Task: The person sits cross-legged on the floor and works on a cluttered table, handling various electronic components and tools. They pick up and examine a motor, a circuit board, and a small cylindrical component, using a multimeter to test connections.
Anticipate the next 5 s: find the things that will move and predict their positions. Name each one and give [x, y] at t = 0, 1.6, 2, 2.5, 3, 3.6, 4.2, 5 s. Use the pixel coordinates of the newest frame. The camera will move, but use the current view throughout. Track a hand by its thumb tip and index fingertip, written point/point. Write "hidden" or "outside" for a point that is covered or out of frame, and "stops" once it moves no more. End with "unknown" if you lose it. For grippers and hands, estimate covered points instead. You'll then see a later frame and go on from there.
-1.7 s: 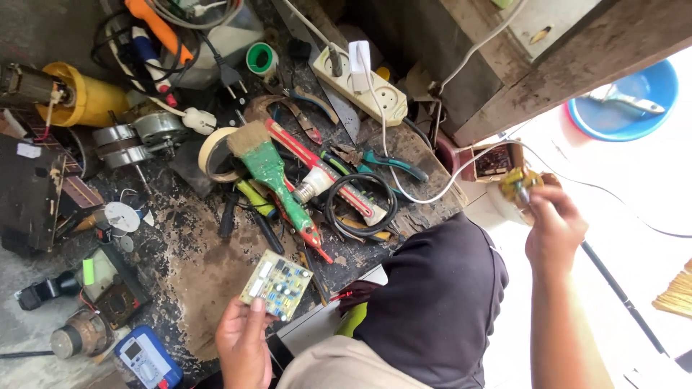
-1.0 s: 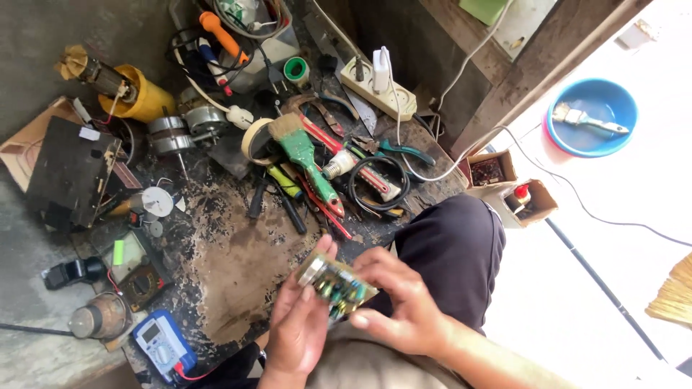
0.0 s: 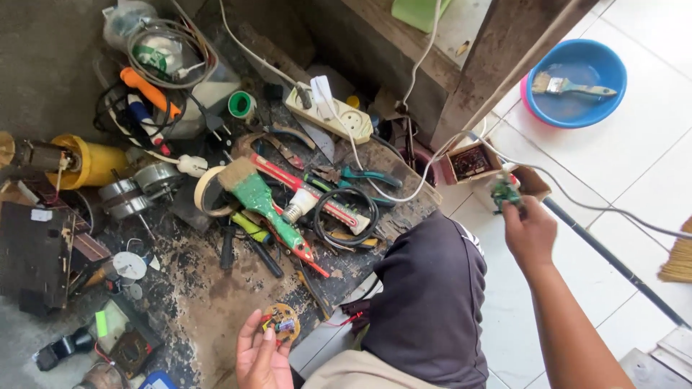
round tan circuit board: [280, 323] [154, 369] outside outside outside outside outside outside
left hand: [271, 334]/[257, 315] [160, 379]/[131, 363] outside/[102, 388] outside outside outside outside outside

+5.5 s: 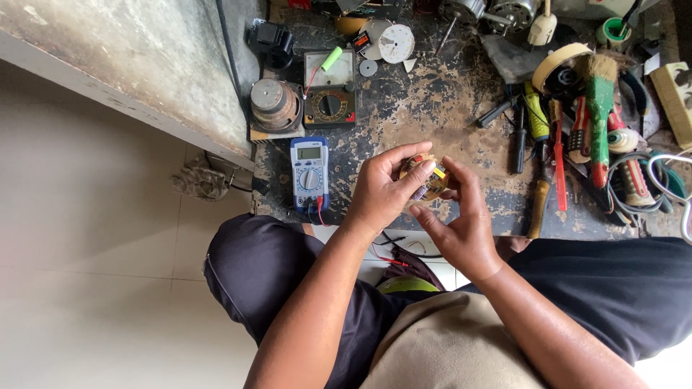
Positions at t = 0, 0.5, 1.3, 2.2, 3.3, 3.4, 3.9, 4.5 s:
round tan circuit board: [424, 178] [431, 166] [429, 153] [430, 152] [435, 154] [434, 155] [429, 162] [423, 157]
left hand: [433, 163]/[432, 145] [424, 161]/[423, 141] [422, 171]/[420, 162] [420, 165]/[421, 158] [417, 174]/[423, 132] [420, 172]/[423, 133] [425, 161]/[422, 149] [409, 151]/[407, 148]
right hand: [411, 207]/[447, 157] [417, 191]/[439, 150] [421, 167]/[442, 147] [422, 168]/[441, 148] [428, 173]/[450, 149] [428, 173]/[450, 149] [428, 178]/[441, 153] [423, 178]/[437, 143]

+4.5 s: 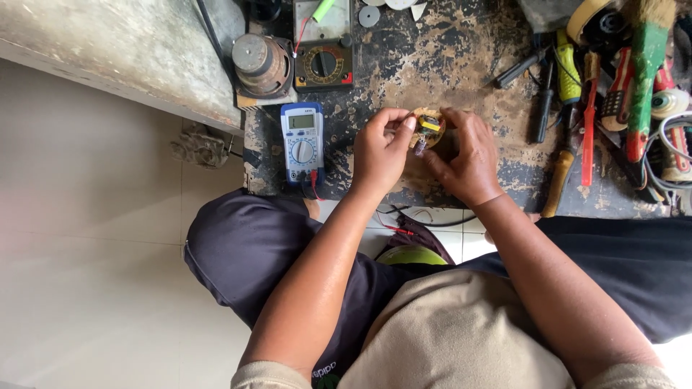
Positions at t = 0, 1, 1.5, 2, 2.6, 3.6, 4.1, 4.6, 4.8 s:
round tan circuit board: [427, 128] [424, 117] [410, 99] [407, 82] [399, 78] [396, 73] [395, 61] [399, 60] [404, 66]
left hand: [410, 121]/[409, 117] [403, 119]/[402, 111] [393, 104]/[391, 97] [386, 88]/[385, 86] [386, 91]/[382, 86] [381, 100]/[378, 91] [378, 85]/[375, 76] [381, 89]/[379, 79] [387, 94]/[385, 84]
right hand: [427, 151]/[444, 111] [433, 141]/[446, 115] [429, 142]/[438, 115] [428, 140]/[433, 123] [427, 141]/[429, 129] stops

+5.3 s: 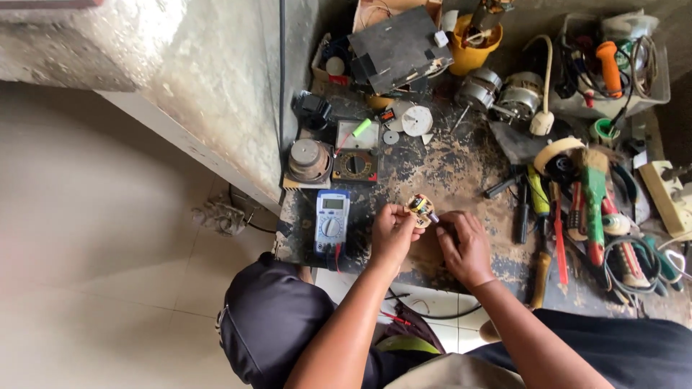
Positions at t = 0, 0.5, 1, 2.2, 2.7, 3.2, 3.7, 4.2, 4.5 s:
round tan circuit board: [419, 212] [420, 219] [424, 218] [427, 206] [429, 198] [432, 197] [438, 192] [444, 187] [445, 187]
left hand: [413, 217]/[409, 213] [416, 225]/[411, 221] [420, 224]/[415, 221] [417, 209]/[414, 204] [416, 196]/[413, 191] [415, 192]/[415, 188] [417, 191]/[419, 182] [422, 189]/[425, 175] [423, 189]/[427, 173]

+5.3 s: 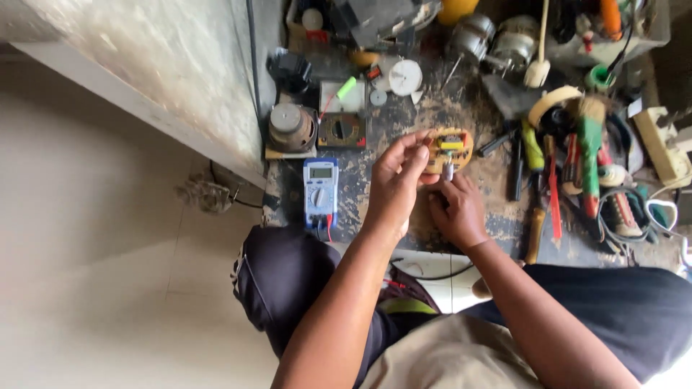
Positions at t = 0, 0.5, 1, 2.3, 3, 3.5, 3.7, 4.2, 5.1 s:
round tan circuit board: [449, 150] [448, 159] [447, 162] [447, 176] [443, 172] [438, 171] [439, 172] stops
left hand: [425, 149]/[428, 134] [430, 154]/[434, 138] [433, 153]/[437, 139] [438, 161]/[447, 146] [430, 157]/[440, 145] [424, 162]/[429, 152] [426, 165]/[430, 154] [430, 168]/[431, 155] [429, 175]/[431, 160]
right hand: [429, 198]/[431, 192] [432, 199]/[433, 192] [434, 199]/[434, 192] [429, 199]/[437, 199] [431, 199]/[437, 193] [454, 184]/[449, 178] [455, 182]/[452, 176] stops

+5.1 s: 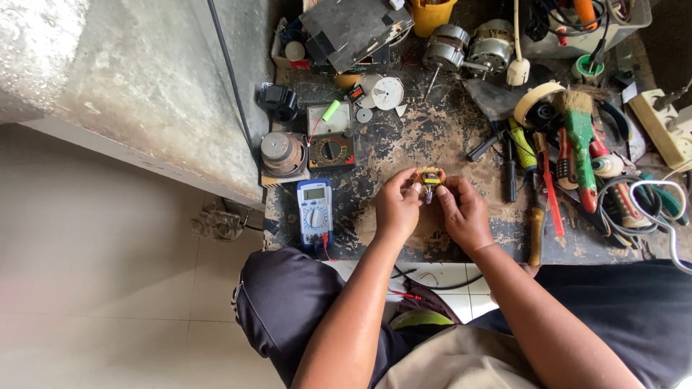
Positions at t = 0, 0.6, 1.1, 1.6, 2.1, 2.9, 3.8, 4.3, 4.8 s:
left hand: [415, 184]/[415, 170] [414, 184]/[415, 167] [412, 185]/[415, 169] [410, 189]/[418, 178] [410, 186]/[415, 167] [428, 183]/[424, 169] [422, 187]/[425, 172] [427, 189]/[427, 180] [428, 190]/[429, 181]
right hand: [443, 188]/[443, 186] [437, 189]/[441, 186] [435, 190]/[439, 186] [433, 194]/[438, 188] [429, 197]/[437, 191] [429, 195]/[439, 195] [420, 204]/[441, 167] [422, 207]/[442, 176] [423, 209]/[443, 178]

